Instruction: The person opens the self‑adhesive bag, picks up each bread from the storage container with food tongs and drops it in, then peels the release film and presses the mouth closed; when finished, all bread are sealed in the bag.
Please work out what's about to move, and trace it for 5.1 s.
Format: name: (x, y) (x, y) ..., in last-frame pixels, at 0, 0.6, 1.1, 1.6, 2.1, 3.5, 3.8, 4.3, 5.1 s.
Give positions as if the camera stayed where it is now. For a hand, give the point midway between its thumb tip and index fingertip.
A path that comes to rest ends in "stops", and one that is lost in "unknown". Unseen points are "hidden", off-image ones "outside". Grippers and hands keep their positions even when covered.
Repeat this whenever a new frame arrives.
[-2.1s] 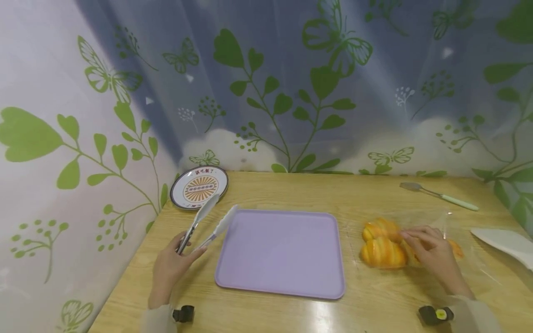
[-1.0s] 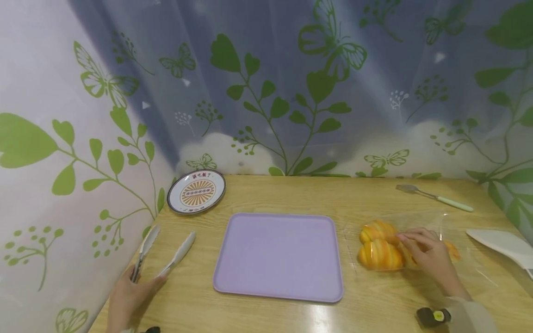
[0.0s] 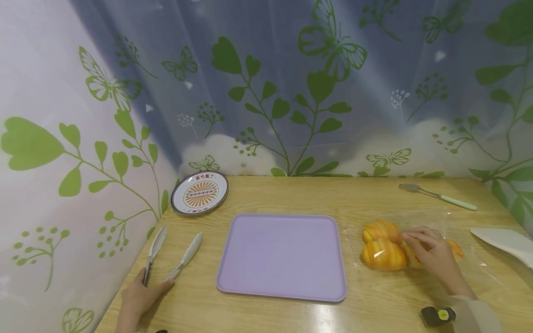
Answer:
clear plastic bag of bread rolls: (401, 247) (399, 246) (399, 246) (390, 248) (385, 241) (390, 220) (391, 224) (387, 221) (399, 215)
left hand: (163, 268) (270, 248) (361, 268) (378, 271) (369, 265) (347, 182) (347, 187) (342, 190) (353, 199)
right hand: (396, 232) (395, 215) (361, 198) unknown

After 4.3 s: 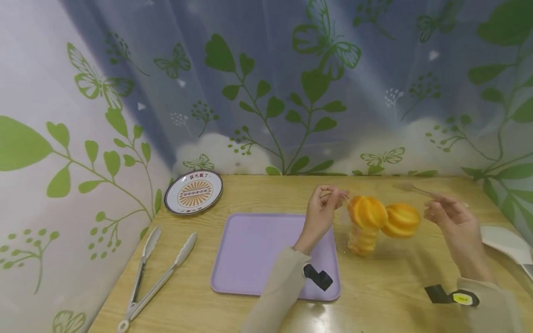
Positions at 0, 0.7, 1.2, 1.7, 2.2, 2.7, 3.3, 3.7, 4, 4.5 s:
clear plastic bag of bread rolls: (381, 220) (392, 214) (384, 217) (385, 217) (389, 223) (389, 218) (385, 215) (387, 216) (382, 222) (380, 223)
left hand: (336, 189) (348, 198) (345, 203) (345, 201) (354, 206) (347, 202) stops
right hand: (421, 201) (426, 200) (412, 206) (416, 200) (411, 202) (417, 202) (419, 201) (423, 201) (406, 203) (406, 206)

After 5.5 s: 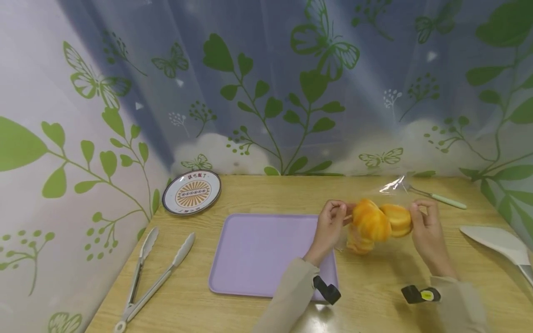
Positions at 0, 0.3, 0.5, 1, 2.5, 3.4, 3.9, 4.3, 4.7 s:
left hand: (342, 204) (343, 204) (341, 202) (334, 201) (331, 200) (334, 200) (331, 199) (333, 200) (339, 202)
right hand: (404, 204) (408, 202) (414, 201) (400, 210) (394, 218) (381, 217) (388, 212) (382, 216) (382, 218)

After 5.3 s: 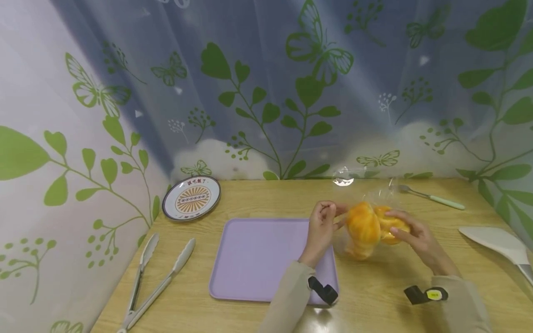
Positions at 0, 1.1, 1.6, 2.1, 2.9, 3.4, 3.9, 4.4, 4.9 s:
clear plastic bag of bread rolls: (372, 226) (379, 219) (381, 213) (376, 221) (374, 221) (377, 217) (375, 229) (366, 220) (359, 231)
left hand: (334, 204) (338, 201) (337, 197) (340, 200) (334, 197) (335, 181) (332, 187) (324, 183) (334, 185)
right hand: (381, 220) (409, 204) unknown

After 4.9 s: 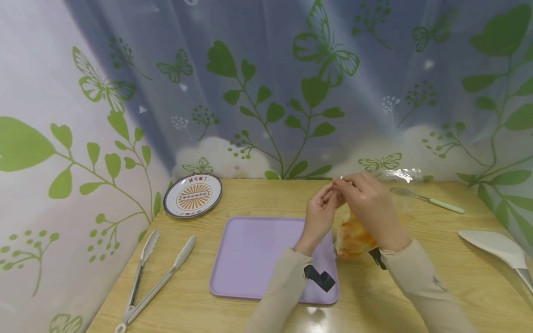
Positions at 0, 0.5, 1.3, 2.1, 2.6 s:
left hand: (337, 185) (340, 191) (339, 191) (342, 191) (351, 203)
right hand: (337, 182) (342, 184) (339, 188) (364, 176) (367, 173)

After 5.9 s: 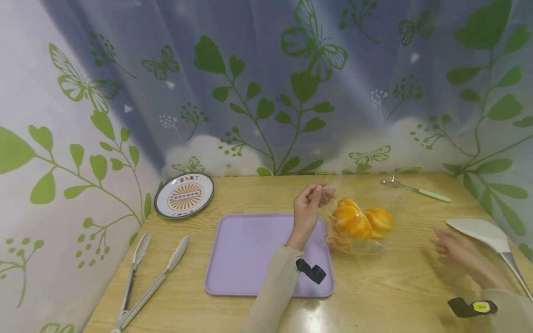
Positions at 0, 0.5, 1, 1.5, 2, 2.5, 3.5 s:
right hand: (430, 225) (420, 196) (391, 193) (400, 186) (407, 191) (403, 192) (330, 192)

